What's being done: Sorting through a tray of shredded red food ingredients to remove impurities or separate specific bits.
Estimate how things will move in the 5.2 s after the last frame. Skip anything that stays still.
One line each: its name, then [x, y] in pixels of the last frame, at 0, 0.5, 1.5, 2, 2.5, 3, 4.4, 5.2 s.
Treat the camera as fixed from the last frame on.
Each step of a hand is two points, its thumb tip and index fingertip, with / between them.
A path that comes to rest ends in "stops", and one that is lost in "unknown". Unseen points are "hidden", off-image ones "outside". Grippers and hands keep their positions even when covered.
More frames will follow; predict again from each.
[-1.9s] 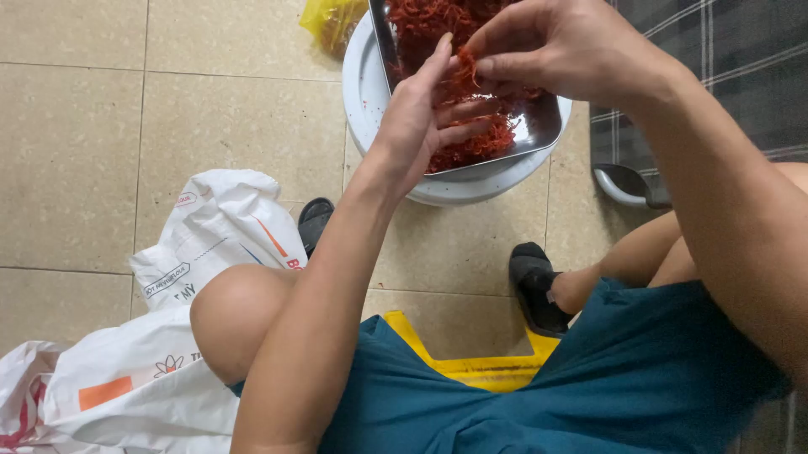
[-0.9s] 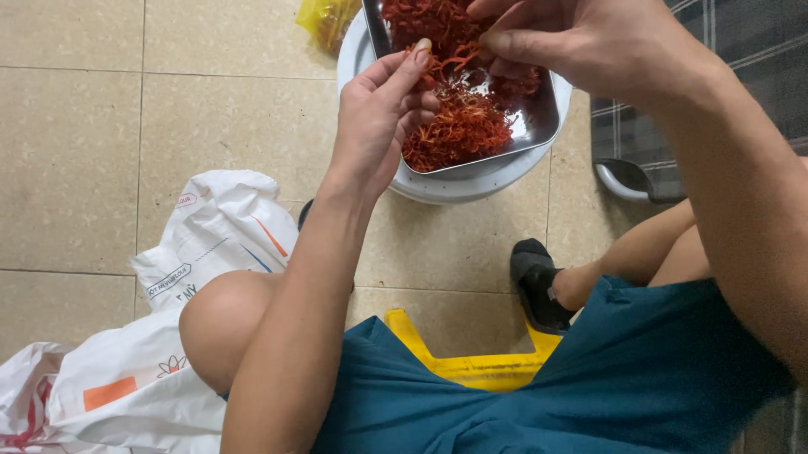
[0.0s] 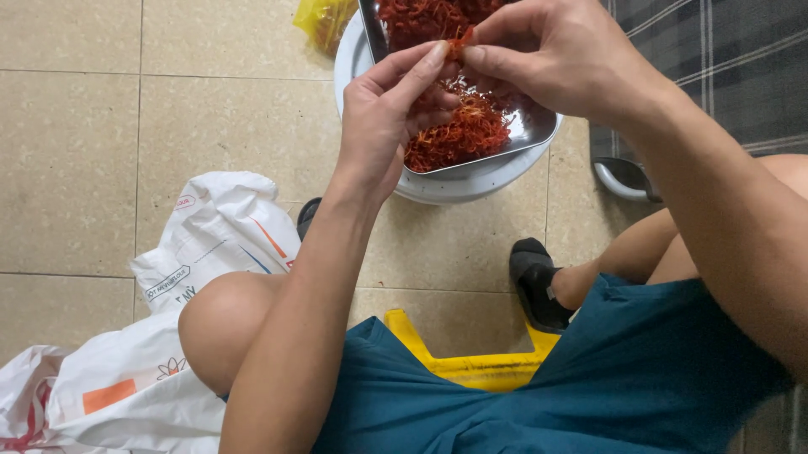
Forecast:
small tangle of red shreds: [456, 53] [441, 64] [449, 61] [451, 68] [449, 72] [460, 90] [450, 61] [452, 55]
left hand: [436, 60]/[445, 48] [414, 70]/[421, 38] [444, 71]/[457, 69] [443, 73]/[454, 77] [444, 81]/[456, 80] [459, 99]/[468, 79] [434, 68]/[441, 52] [443, 73]/[451, 58]
right hand: [477, 53]/[475, 42] [482, 41]/[472, 36] [474, 55]/[467, 43] [475, 63]/[469, 53] [475, 70]/[482, 54] [475, 32]/[474, 48] [471, 61]/[471, 55] [469, 54]/[471, 50]

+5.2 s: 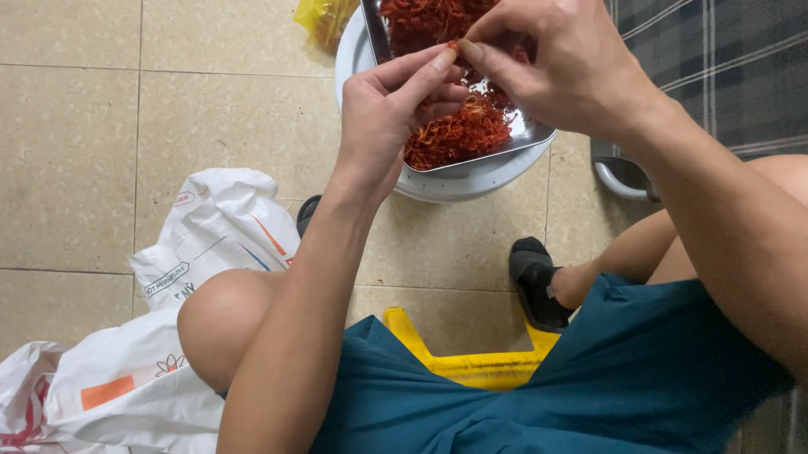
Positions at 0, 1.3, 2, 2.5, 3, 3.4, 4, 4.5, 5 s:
small tangle of red shreds: [453, 49] [433, 98] [421, 105] [422, 98] [438, 85] [454, 70] [448, 65] [454, 74] [443, 85]
left hand: [444, 68]/[451, 53] [436, 95]/[445, 95] [425, 66]/[458, 69] [401, 66]/[426, 32] [434, 89]/[431, 25] [433, 87]/[453, 48] [436, 78]/[445, 57] [445, 78]/[455, 69] [430, 86]/[449, 78]
right hand: [470, 48]/[472, 44] outside/[509, 9] [474, 61]/[475, 54] [474, 67]/[470, 44] [457, 69]/[458, 62] [474, 55]/[468, 47] [493, 32]/[483, 26] [468, 61]/[461, 51] [463, 72]/[463, 61]

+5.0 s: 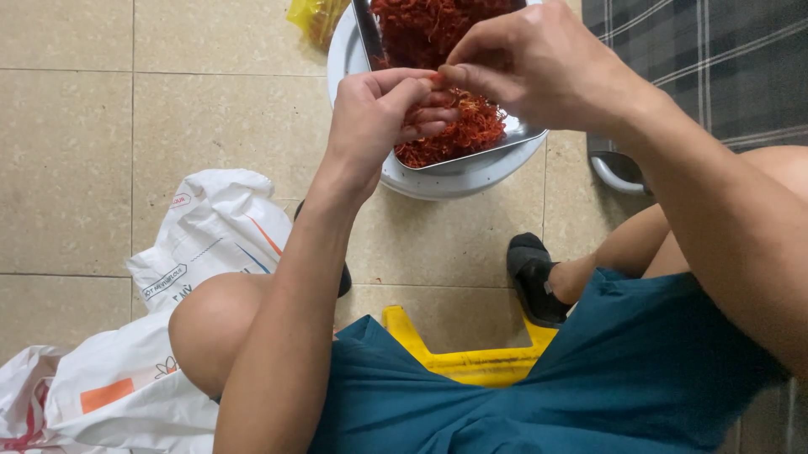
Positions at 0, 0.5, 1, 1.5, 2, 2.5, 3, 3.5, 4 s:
small tangle of red shreds: [437, 86] [414, 114] [429, 102] [442, 68] [438, 79] [434, 91] [440, 75] [444, 78] [437, 75]
left hand: [423, 87]/[443, 79] [420, 66]/[441, 83] [405, 51]/[437, 37] [442, 81]/[448, 73] [427, 87]/[442, 80] [400, 69]/[435, 85] [435, 89]/[438, 69] [433, 90]/[422, 46] [430, 91]/[412, 42]
right hand: [456, 73]/[456, 62] [463, 69]/[461, 58] [451, 86]/[444, 77] [464, 66]/[461, 50] [456, 69]/[450, 49] [467, 80]/[462, 58] [459, 69]/[456, 67] [458, 66]/[457, 62] [470, 43]/[467, 39]

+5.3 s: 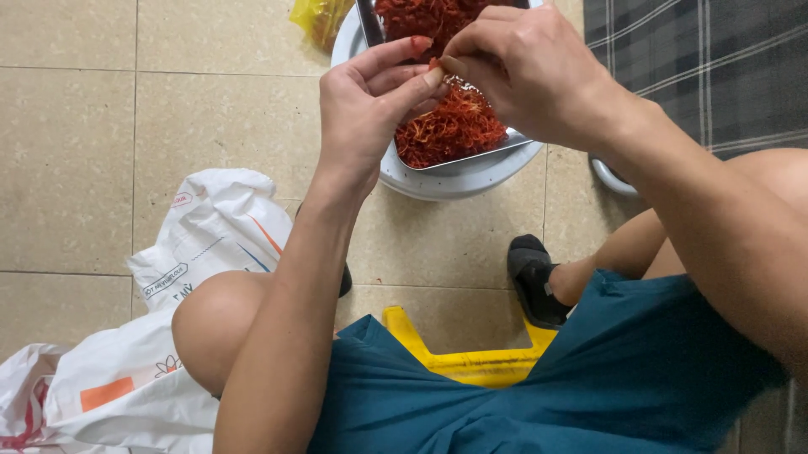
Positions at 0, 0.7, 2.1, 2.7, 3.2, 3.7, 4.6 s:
yellow plastic bag: [319, 18] [319, 18] [319, 18] [319, 18] outside [298, 121] [274, 193]
left hand: [436, 78]/[423, 44] [432, 92]/[429, 62] [431, 52]/[430, 49] [309, 20]/[275, 11] [350, 13]/outside [281, 132]/[279, 133] [416, 132]/[439, 73]
right hand: [458, 62]/[453, 59] [473, 70]/[465, 63] [503, 30]/[488, 14] outside [682, 24]/[675, 14] [549, 28]/outside [466, 95]/[464, 82]

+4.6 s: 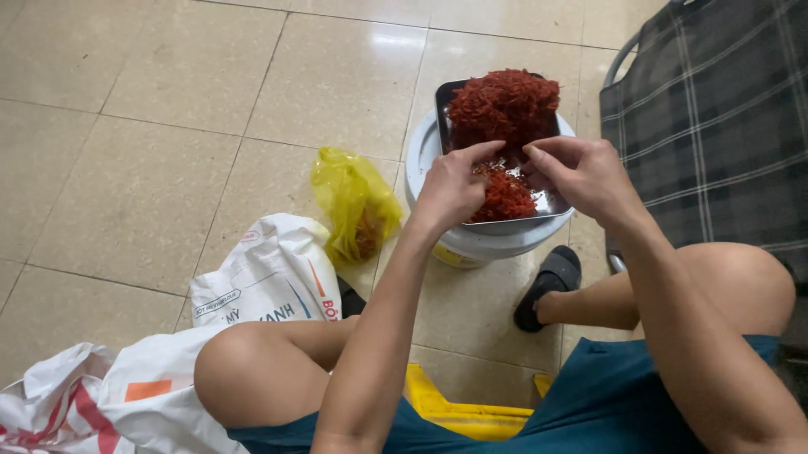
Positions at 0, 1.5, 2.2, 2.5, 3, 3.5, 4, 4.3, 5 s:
yellow plastic bag: [355, 206] [359, 189] [372, 192] [373, 194] [372, 192] [381, 212] [369, 208] [359, 203] [373, 154]
pile of orange-red shreds: [502, 198] [502, 198] [502, 198] [477, 166] [488, 165] [520, 130] [502, 127] [467, 120] [409, 159]
left hand: [476, 181]/[502, 142] [314, 115]/[322, 134] [324, 133]/[337, 141] [333, 127]/[347, 134] [335, 130]/[355, 148] [361, 166]/[352, 196] [335, 119]/[337, 145] [325, 90]/[321, 98] [304, 92]/[307, 93]
right hand: [522, 158]/[521, 151] [334, 153]/[326, 146] [477, 191]/[508, 147] [465, 195]/[478, 146] [489, 185]/[485, 153] [507, 139]/[508, 109] [495, 99]/[504, 98] [450, 92]/[464, 90] [332, 188]/[334, 184]

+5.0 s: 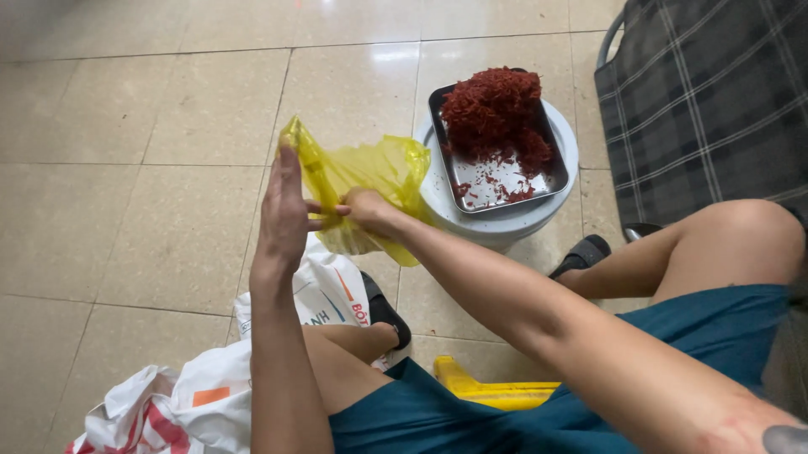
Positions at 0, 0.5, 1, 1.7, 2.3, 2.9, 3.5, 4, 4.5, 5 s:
yellow plastic bag: [366, 183] [360, 200] [353, 196] [355, 199] [359, 197] [361, 196] [363, 198] [362, 202] [352, 195] [340, 175]
pile of orange-red shreds: [386, 194] [350, 220] [317, 211] [314, 214] [335, 211] [337, 209] [332, 210] [311, 208] [340, 215] [363, 235]
pinch of red shred scraps: hidden hidden hidden [489, 204] [481, 202] [476, 204] [489, 168] [378, 185] hidden hidden
left hand: [293, 141]/[299, 138] [278, 145]/[302, 137] [287, 147]/[323, 142] [292, 154]/[339, 153] [295, 154]/[343, 168] [297, 157]/[353, 162] [299, 161]/[342, 142] [306, 160]/[343, 142] [273, 144]/[302, 143] [166, 46]/[240, 42]
right hand: [338, 220]/[339, 215] [415, 138]/[413, 151] [480, 202]/[473, 193] [509, 194]/[501, 184] [502, 173]/[492, 165] [480, 218]/[487, 185] [492, 176]/[486, 168] [379, 197]/[373, 188] [356, 217]/[345, 205] [417, 87]/[433, 96]

